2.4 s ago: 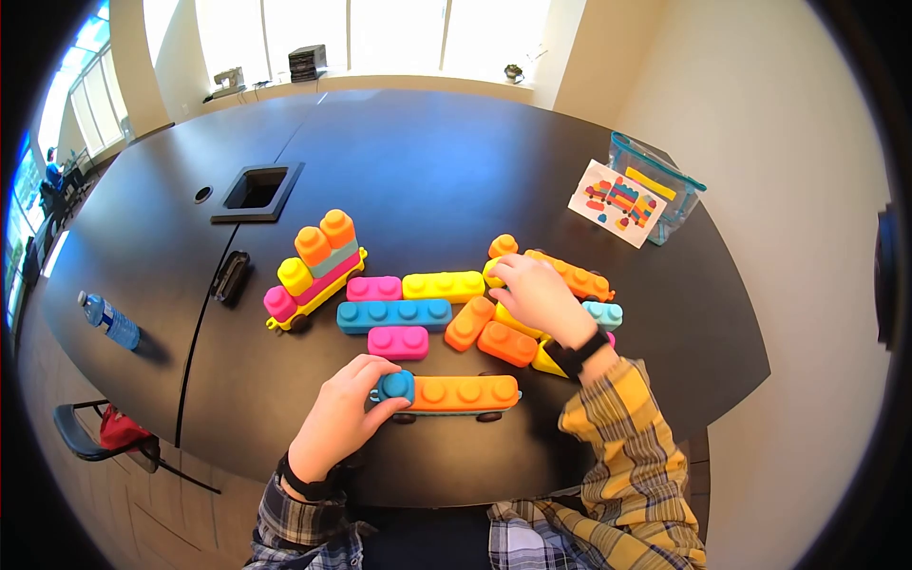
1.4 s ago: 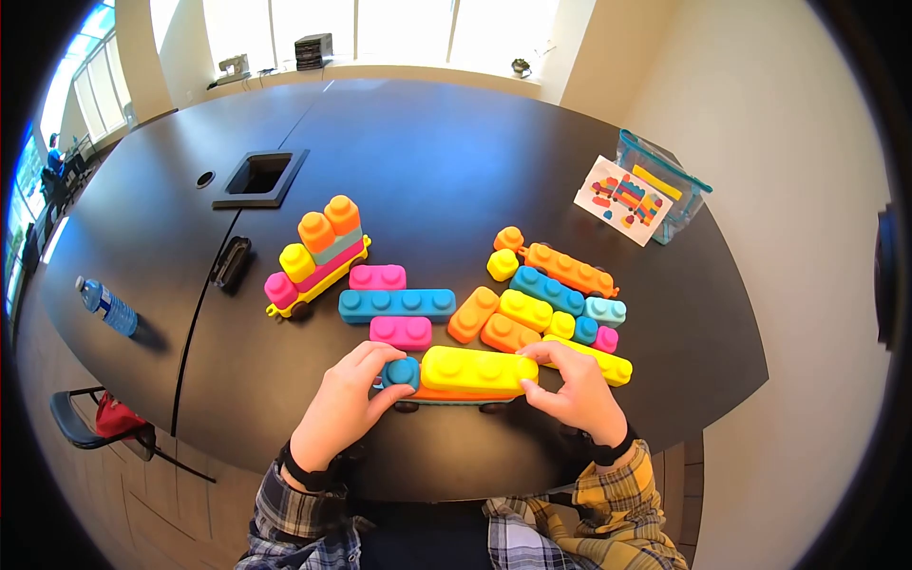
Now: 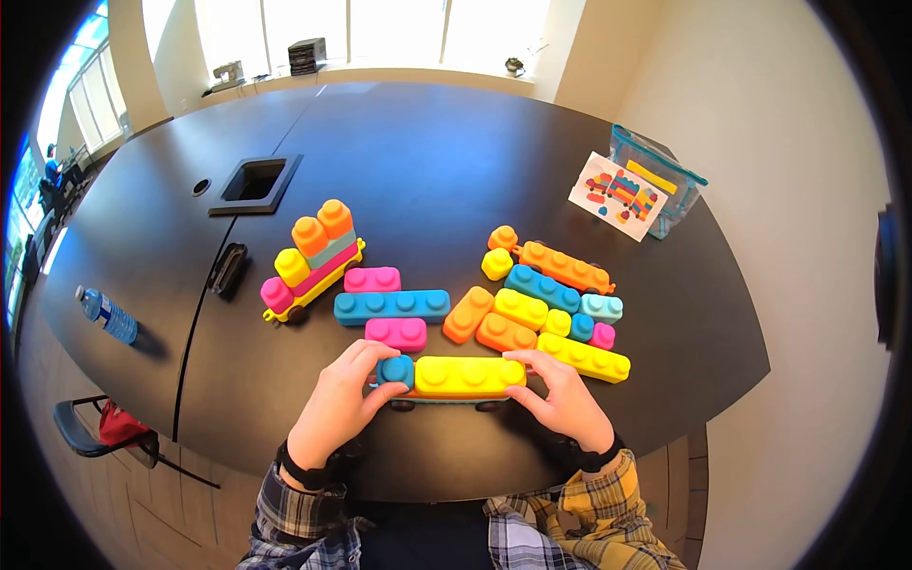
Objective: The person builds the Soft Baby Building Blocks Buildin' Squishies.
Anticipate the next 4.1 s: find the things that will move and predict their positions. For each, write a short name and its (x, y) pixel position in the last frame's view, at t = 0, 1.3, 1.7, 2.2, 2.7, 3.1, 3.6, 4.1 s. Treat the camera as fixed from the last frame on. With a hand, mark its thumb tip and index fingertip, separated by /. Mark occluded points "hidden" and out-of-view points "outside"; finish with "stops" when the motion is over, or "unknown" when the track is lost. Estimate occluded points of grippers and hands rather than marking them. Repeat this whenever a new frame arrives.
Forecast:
yellow three-stud block: (469, 375) (468, 375) (474, 374) (472, 376) (472, 374) (474, 375) (471, 381) (464, 393)
pink two-stud block: (372, 279) (375, 280) (413, 366) stops
pink two-stud block: (396, 333) (396, 333) (396, 333) (396, 333) (396, 333) (396, 334) (458, 331) (495, 366)
left hand: (404, 383)/(396, 353) (362, 289)/(356, 265) (397, 376)/(391, 347) (394, 376)/(386, 347) (368, 332)/(365, 309) (376, 336)/(377, 317) (438, 340)/(444, 300) (390, 387)/(388, 341)
right hand: (506, 389)/(509, 352) (504, 389)/(507, 353) (505, 386)/(504, 351) (502, 387)/(502, 352) (504, 388)/(504, 353) (505, 389)/(506, 351) (475, 352)/(469, 300) (510, 382)/(507, 343)

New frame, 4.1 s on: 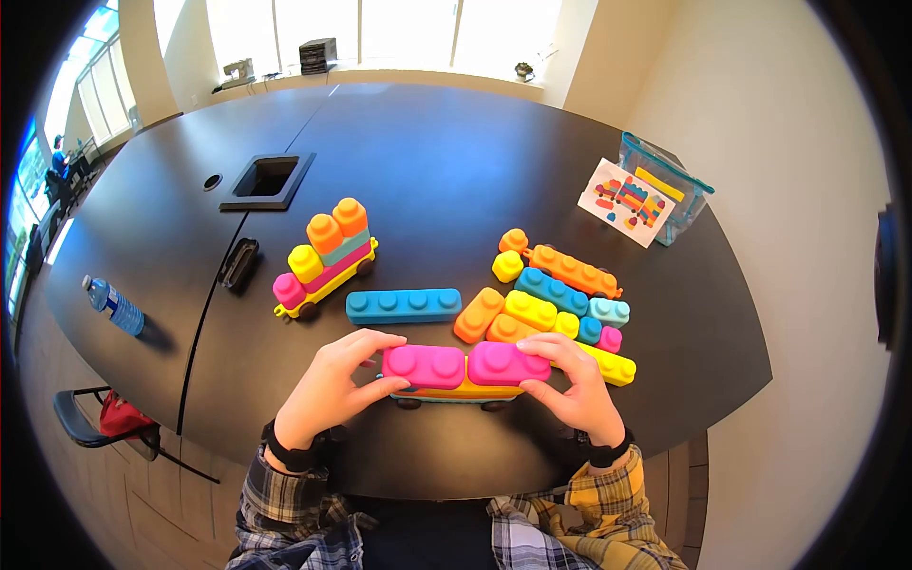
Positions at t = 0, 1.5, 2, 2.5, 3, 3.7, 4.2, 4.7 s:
pink two-stud block: (423, 365) (423, 365) (422, 364) (422, 364) (422, 364) (426, 385) stops
pink two-stud block: (509, 363) (505, 365) (505, 366) (508, 380) (508, 380) (505, 393) (506, 387) (505, 385)
blue four-stud block: (403, 305) (403, 305) (405, 305) (443, 311) (465, 357) stops
left hand: (403, 383)/(403, 338) (402, 380)/(400, 335) (366, 311)/(364, 281) (381, 336)/(382, 284) (404, 374)/(406, 324) (406, 375)/(402, 326) (417, 295)/(430, 288) (477, 338)/(502, 293)
right hand: (521, 381)/(520, 342) (505, 389)/(500, 345) (506, 390)/(500, 348) (523, 359)/(544, 290) (524, 373)/(531, 330) (519, 373)/(524, 334) (525, 376)/(530, 336) (527, 379)/(531, 337)

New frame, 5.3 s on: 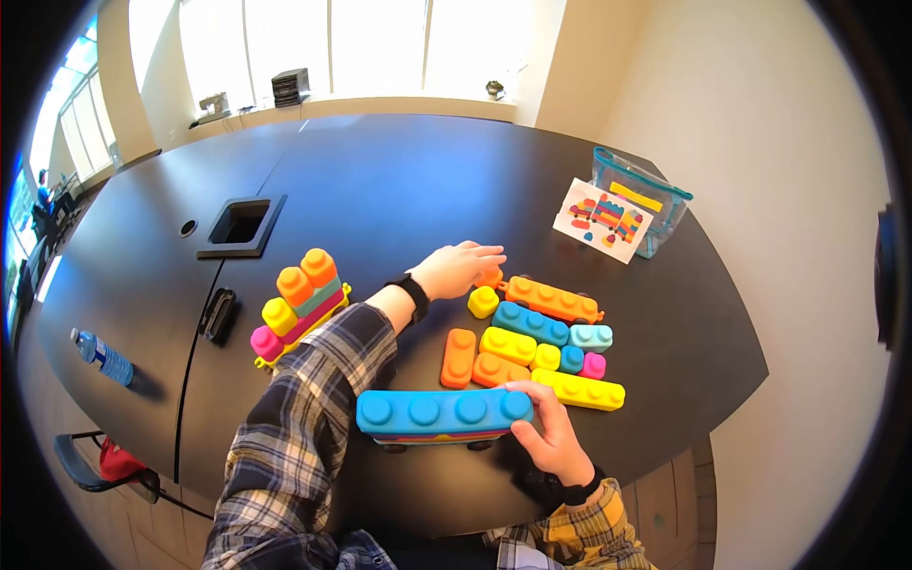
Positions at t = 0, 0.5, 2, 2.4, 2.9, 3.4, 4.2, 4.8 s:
light teal wagon with orange and blue blocks: (436, 440) (436, 440) (430, 444) (426, 306) (428, 283) (422, 289) stops
yellow three-stud block: hidden hidden (440, 440) (435, 292) (437, 267) (434, 274) stops
pink two-stud block: hidden hidden (397, 438) (386, 278) (399, 251) (393, 260) stops
pink two-stud block: hidden hidden (467, 439) (470, 283) (456, 255) stops
blue four-stud block: (443, 412) (443, 412) (435, 414) (434, 249) (431, 230) (426, 238) stops
orange one-stud block: (487, 276) (460, 237) (367, 406) (359, 226) (385, 208) (377, 218) stops
orange wagon base: (551, 301) (551, 301) (551, 301) (551, 301) (551, 301) (551, 301) (551, 301) (542, 276)
left hand: (481, 270)/(498, 256) (460, 242)/(472, 216) (382, 443)/(376, 401) (370, 288)/(369, 253) (383, 266)/(373, 242) (313, 259)/(303, 227) (334, 292)/(325, 257) (359, 389)/(351, 365)
right hand: (504, 423)/(506, 381) (504, 426)/(505, 384) (488, 437)/(484, 401) (488, 295)/(489, 263) (467, 278)/(469, 251) (468, 284)/(470, 254) (507, 269)/(509, 240) (569, 291)/(571, 268)

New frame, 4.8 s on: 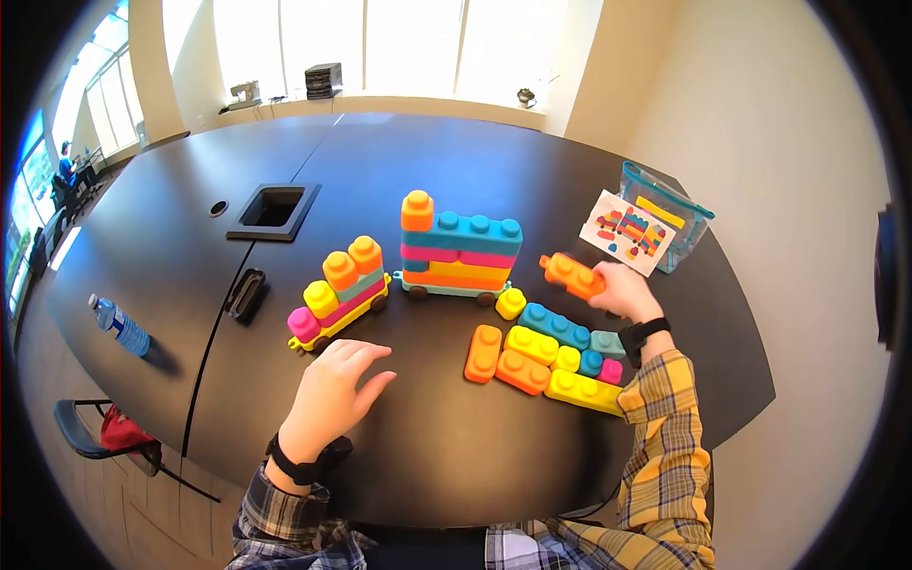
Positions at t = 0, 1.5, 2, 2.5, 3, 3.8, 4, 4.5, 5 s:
orange wagon base: (574, 276) (470, 428) (471, 428) (472, 428) (469, 444) stops
blue three-stud block: (554, 325) (554, 325) (554, 325) (568, 323) (463, 420) (453, 419) stops
left hand: (389, 374)/(384, 349) (424, 443)/(425, 398) unknown
right hand: (592, 298)/(596, 276) (515, 429)/(516, 409) (581, 342)/(588, 329) (590, 329)/(599, 319) (500, 421)/(505, 399) (490, 431)/(493, 406) (531, 394)/(540, 368) (531, 321)/(539, 306) (513, 291)/(517, 282)

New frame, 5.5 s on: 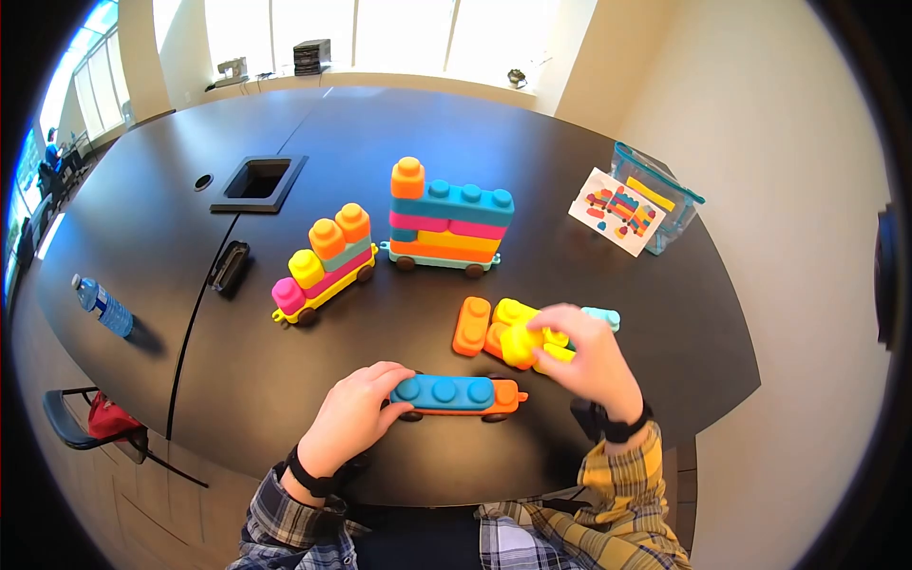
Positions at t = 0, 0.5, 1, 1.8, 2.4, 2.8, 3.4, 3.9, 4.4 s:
blue three-stud block: (443, 392) (442, 392) (443, 392) (472, 393) (472, 393) (472, 393) (472, 393) (472, 393) (456, 406)
yellow one-stud block: (520, 343) (508, 392) (508, 393) (507, 393) (505, 392) (503, 392) (504, 392) (504, 392) hidden
orange two-stud block: (472, 326) (472, 326) (472, 326) (474, 328) (423, 379) stops
orange two-stud block: (496, 341) (496, 341) (496, 341) (496, 341) (496, 341) (496, 341) (513, 346) (519, 338) (503, 386)
left hand: (407, 402)/(412, 372) (406, 402)/(411, 372) (405, 401)/(410, 366) (469, 337)/(466, 317) (390, 391)/(413, 366) (396, 393)/(415, 372) (408, 400)/(409, 359) stops
right hand: (538, 344)/(535, 320) (515, 399)/(512, 380) (517, 402)/(517, 374) (516, 401)/(518, 378) (514, 402)/(514, 378) (513, 401)/(514, 378) (529, 357)/(541, 338) (531, 347)/(543, 331) (506, 394)/(507, 365)

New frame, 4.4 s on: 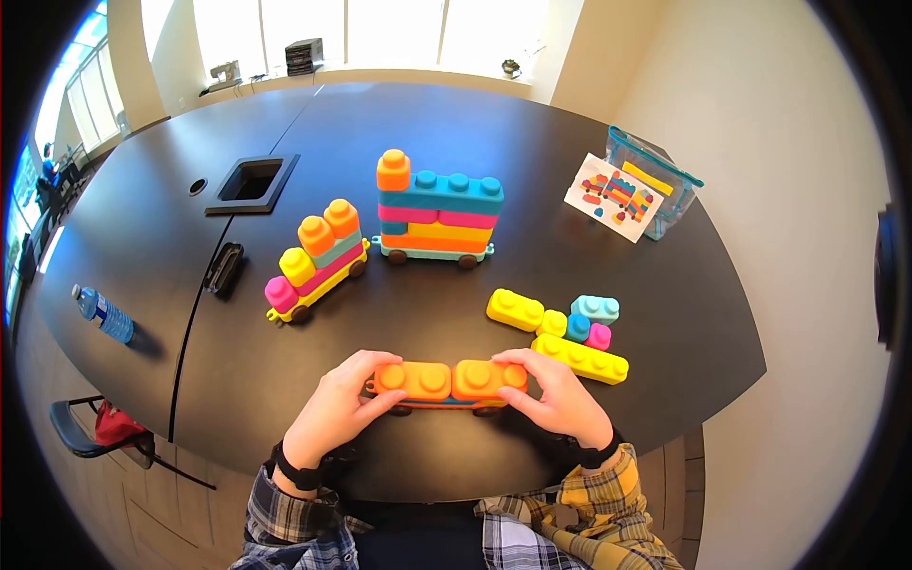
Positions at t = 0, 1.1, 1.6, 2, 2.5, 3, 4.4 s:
orange two-stud block: (413, 380) (412, 380) (412, 380) (413, 380) hidden hidden (409, 399)
yellow two-stud block: (514, 309) (514, 309) (515, 310) (508, 298) (411, 374) stops
right hand: (500, 386)/(499, 357) (491, 395)/(496, 354) (529, 313)/(539, 290) (520, 304)/(529, 285) (435, 377)/(436, 348) (433, 385)/(417, 352) (556, 324)/(563, 305)

